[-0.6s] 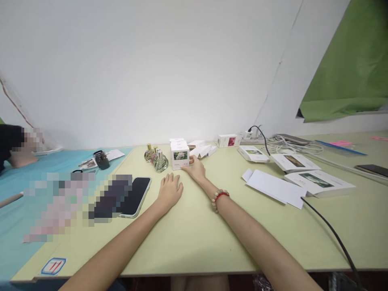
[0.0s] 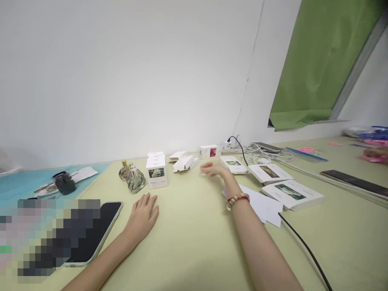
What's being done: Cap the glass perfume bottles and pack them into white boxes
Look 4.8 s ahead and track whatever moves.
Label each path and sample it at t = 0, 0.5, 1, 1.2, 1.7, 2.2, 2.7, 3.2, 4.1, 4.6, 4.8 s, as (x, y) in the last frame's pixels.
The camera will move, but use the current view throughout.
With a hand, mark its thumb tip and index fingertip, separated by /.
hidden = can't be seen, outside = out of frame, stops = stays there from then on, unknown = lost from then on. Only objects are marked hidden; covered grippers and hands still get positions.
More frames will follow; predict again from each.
white box with light green picture: (234, 166) (224, 161) (217, 159) (208, 149) (162, 206) (154, 192) (150, 191) (144, 193) (133, 193) stops
white cardboard insert: (184, 163) (184, 163) (184, 163) (184, 163) (182, 164) (181, 164) (181, 165) (180, 154) (169, 195) (170, 204) (171, 205)
left hand: (156, 207)/(157, 198) (157, 208)/(157, 198) (157, 210)/(157, 199) (157, 209)/(156, 195) (172, 224)/(165, 199) (157, 203)/(151, 193) (157, 203)/(148, 190) (150, 201)/(134, 191) (161, 207)/(157, 189) (155, 206)/(156, 191) (158, 206)/(159, 190)
right hand: (202, 171)/(202, 168) (218, 170)/(229, 160) (224, 160)/(227, 159) (218, 143)/(220, 146) (164, 189)/(157, 169) (181, 170)/(180, 168) (182, 177)/(178, 168) (178, 151)/(178, 146) (164, 180)/(155, 173) (157, 195)/(150, 178) (166, 210)/(155, 190)

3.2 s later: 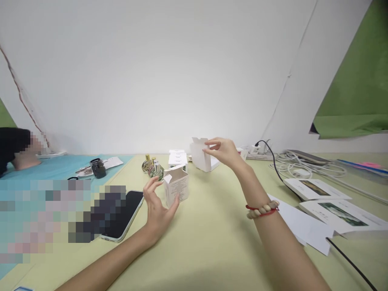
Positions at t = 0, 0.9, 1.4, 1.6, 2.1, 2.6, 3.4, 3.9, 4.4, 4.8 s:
white box with light green picture: (177, 187) (171, 185) (171, 185) (171, 185) (171, 185) (171, 185) (171, 185) (181, 189) (184, 202) (185, 207)
white cardboard insert: (203, 154) (191, 193) (192, 202) (193, 203) (192, 202) (197, 206) (193, 193) (184, 159) (183, 164) (180, 168)
left hand: (174, 195)/(162, 184) (187, 203)/(182, 185) (180, 201)/(180, 187) (184, 202)/(183, 186) (189, 205)/(185, 191) (192, 208)/(195, 202) (186, 206)/(173, 184) (178, 193)/(164, 179) (176, 195)/(169, 183) (181, 205)/(178, 192)
right hand: (205, 150)/(204, 146) (194, 177)/(183, 170) (189, 191)/(177, 173) (197, 207)/(181, 186) (186, 194)/(180, 187) (205, 195)/(200, 191) (196, 196)/(180, 180) (192, 161)/(186, 147) (192, 167)/(183, 155) (188, 173)/(176, 159)

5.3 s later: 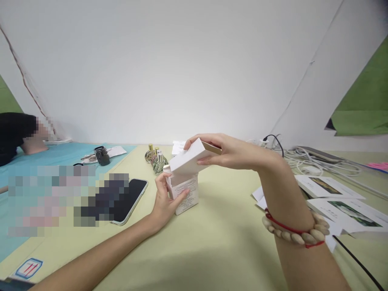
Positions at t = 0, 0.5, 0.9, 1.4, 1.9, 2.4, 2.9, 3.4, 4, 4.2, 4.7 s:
white box with light green picture: (184, 192) (190, 195) (189, 195) (191, 194) (192, 193) (192, 193) (183, 187) (179, 185) (175, 190) (181, 190) (186, 179)
white cardboard insert: (193, 158) (194, 170) (194, 171) (194, 173) (193, 172) (191, 174) (184, 168) (182, 166) (181, 170) (183, 170) hidden
left hand: (186, 191)/(171, 177) (187, 194)/(176, 175) (184, 192)/(177, 172) (185, 192)/(175, 171) (181, 190)/(186, 180) (180, 189)/(184, 185) (172, 182)/(178, 178) (174, 178)/(179, 178) (171, 178)/(178, 175) (175, 182)/(180, 177) (172, 174)/(173, 168)
right hand: (201, 162)/(188, 152) (193, 174)/(186, 165) (189, 163)/(188, 157) (192, 165)/(201, 168) (195, 171)/(193, 170) (192, 172)/(191, 171) (187, 163)/(183, 163) (190, 159)/(190, 162) (194, 152)/(198, 157) (214, 153)/(216, 151) (211, 168)/(208, 161)

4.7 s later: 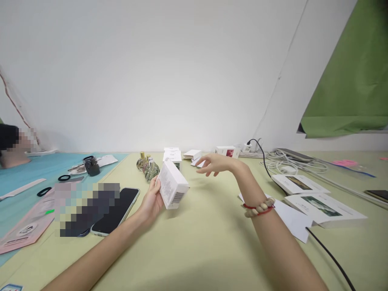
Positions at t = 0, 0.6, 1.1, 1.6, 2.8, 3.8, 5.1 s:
white box with light green picture: (173, 184) (168, 186) (169, 189) (176, 216) (174, 206) (178, 234) (198, 234)
round green glass perfume bottle with silver top: (152, 171) (152, 171) (152, 171) (152, 171) (152, 171) (155, 180) (154, 181)
left hand: (162, 181)/(163, 175) (169, 187)/(175, 184) (166, 180)/(174, 184) (177, 195)/(177, 189) (162, 200)/(171, 186) (167, 195)/(186, 210) (194, 221)/(199, 240)
right hand: (198, 173)/(196, 166) (171, 185)/(166, 173) (170, 193)/(164, 184) (183, 211)/(161, 205) unknown

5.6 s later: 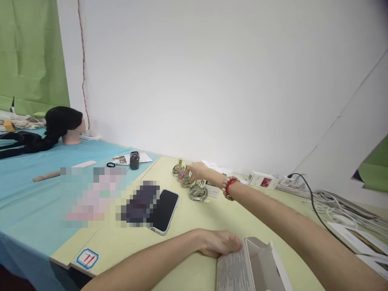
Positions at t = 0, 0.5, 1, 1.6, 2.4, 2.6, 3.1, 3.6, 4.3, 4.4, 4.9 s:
white box with light green picture: (252, 271) (222, 209) (227, 214) (233, 221) (232, 219) (232, 218) (231, 217) (233, 219) (235, 219) stops
white cardboard insert: (264, 267) (226, 194) hidden hidden hidden hidden hidden hidden hidden hidden hidden
round green glass perfume bottle: (198, 173) (215, 163) (240, 199) (235, 202) hidden hidden hidden hidden hidden hidden hidden
left hand: (252, 253)/(239, 258) (223, 202)/(211, 187) unknown
right hand: (192, 182)/(190, 174) (220, 167)/(220, 160) (250, 202)/(245, 188) (243, 211)/(241, 212) (254, 213)/(247, 201) (253, 213)/(246, 202) (249, 208)/(245, 200) (240, 206)/(236, 208) (258, 212)/(250, 208) (258, 212)/(250, 207) (248, 205)/(244, 193)

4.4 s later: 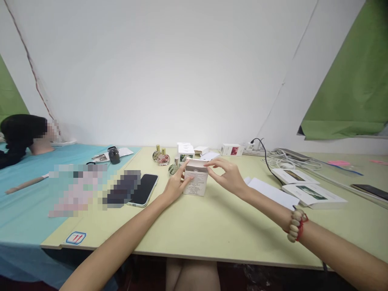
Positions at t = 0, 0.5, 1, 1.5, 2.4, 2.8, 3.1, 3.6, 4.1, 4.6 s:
white box with light green picture: (196, 179) (196, 181) (195, 181) (197, 183) (196, 183) (196, 182) (195, 183) (195, 170) (194, 165) (188, 162)
round green glass perfume bottle with silver top: (174, 169) (174, 169) (174, 169) (174, 169) (174, 169) (174, 169) (174, 169) (177, 169) (176, 173) (187, 176)
left hand: (192, 178)/(187, 161) (192, 178)/(194, 171) (192, 178)/(194, 174) (196, 179)/(194, 173) (194, 181)/(191, 174) (196, 183)/(193, 171) (204, 201)/(198, 174) (181, 171)/(177, 159) (178, 175)/(177, 167) (188, 180)/(187, 168)
right hand: (210, 169)/(205, 167) (202, 166)/(200, 158) (200, 171)/(192, 166) (203, 171)/(194, 166) (204, 177)/(194, 170) (201, 184)/(195, 170) (199, 204)/(200, 168) (199, 180)/(201, 170) (197, 174)/(200, 165) (195, 172)/(195, 164)

